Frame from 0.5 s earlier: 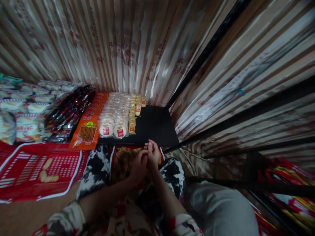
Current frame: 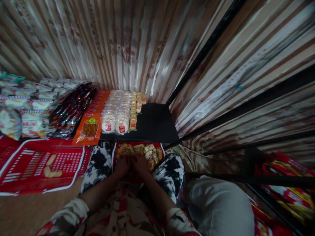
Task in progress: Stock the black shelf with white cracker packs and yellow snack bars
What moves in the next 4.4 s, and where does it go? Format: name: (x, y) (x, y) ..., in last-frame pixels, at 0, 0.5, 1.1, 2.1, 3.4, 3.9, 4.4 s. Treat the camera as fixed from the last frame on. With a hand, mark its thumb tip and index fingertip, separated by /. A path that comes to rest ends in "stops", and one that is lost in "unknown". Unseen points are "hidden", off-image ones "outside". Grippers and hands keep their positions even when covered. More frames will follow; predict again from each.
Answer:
yellow snack bar: hidden hidden (131, 149) (146, 134) (140, 112) stops
left hand: (130, 160)/(128, 159) (128, 158)/(127, 158) (129, 149)/(131, 144) (146, 140)/(145, 135) (152, 112)/(152, 112) unknown
right hand: (134, 159)/(132, 156) (135, 159)/(132, 157) (139, 151)/(133, 143) (149, 136)/(147, 133) (142, 115)/(142, 111) unknown

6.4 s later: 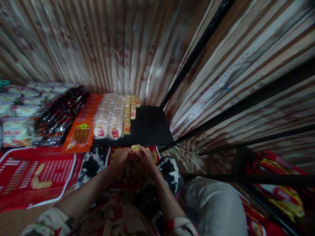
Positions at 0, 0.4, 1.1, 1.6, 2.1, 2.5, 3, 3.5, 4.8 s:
yellow snack bar: (135, 149) (141, 140) (137, 119) (135, 119) stops
left hand: (132, 149)/(134, 152) (138, 145)/(138, 140) unknown
right hand: (138, 153)/(136, 147) (141, 144)/(140, 138) (137, 120)/(138, 116) (136, 120)/(137, 115) (137, 121)/(138, 116) (142, 133)/(142, 129) (133, 159)/(130, 156) (125, 155)/(123, 152) (126, 158)/(126, 156)

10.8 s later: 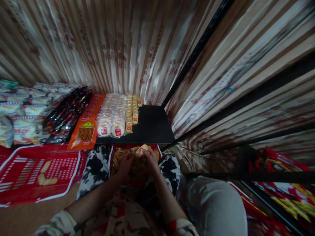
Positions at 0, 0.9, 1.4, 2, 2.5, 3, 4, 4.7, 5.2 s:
yellow snack bar: (140, 152) (142, 137) (139, 125) (136, 124) stops
left hand: (132, 157)/(133, 153) (139, 137)/(139, 132) (142, 132)/(141, 127) (140, 130)/(138, 125) stops
right hand: (144, 149)/(143, 149) (141, 142)/(140, 140) (140, 127)/(140, 124) (139, 124)/(138, 117) (138, 123)/(138, 118) (138, 124)/(140, 118) (140, 157)/(138, 154) (145, 151)/(143, 153) (146, 145)/(144, 148)

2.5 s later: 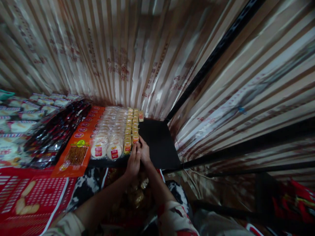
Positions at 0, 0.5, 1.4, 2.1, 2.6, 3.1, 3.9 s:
yellow snack bar: hidden hidden hidden (138, 182) (139, 180) (137, 171) (137, 146)
right hand: (137, 142)/(137, 136) (137, 144)/(139, 136) (137, 184)/(136, 179) (144, 179)/(141, 180) (145, 173)/(142, 176) (140, 175)/(140, 164) (138, 147)/(139, 145)

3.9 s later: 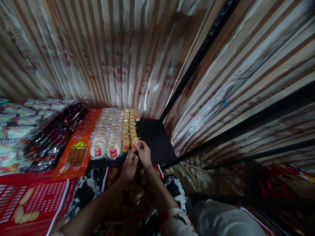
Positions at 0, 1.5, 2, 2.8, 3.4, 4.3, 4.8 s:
left hand: (135, 156)/(136, 150) (133, 152)/(135, 148) (132, 151)/(134, 148) (132, 151)/(134, 148) (135, 156)/(138, 156) (118, 197)/(123, 192) (125, 194)/(130, 182)
right hand: (136, 144)/(137, 143) (139, 137)/(137, 132) (138, 134)/(137, 128) (140, 126)/(133, 123) (148, 133)/(142, 130) (123, 201)/(119, 196) (129, 186)/(128, 184)

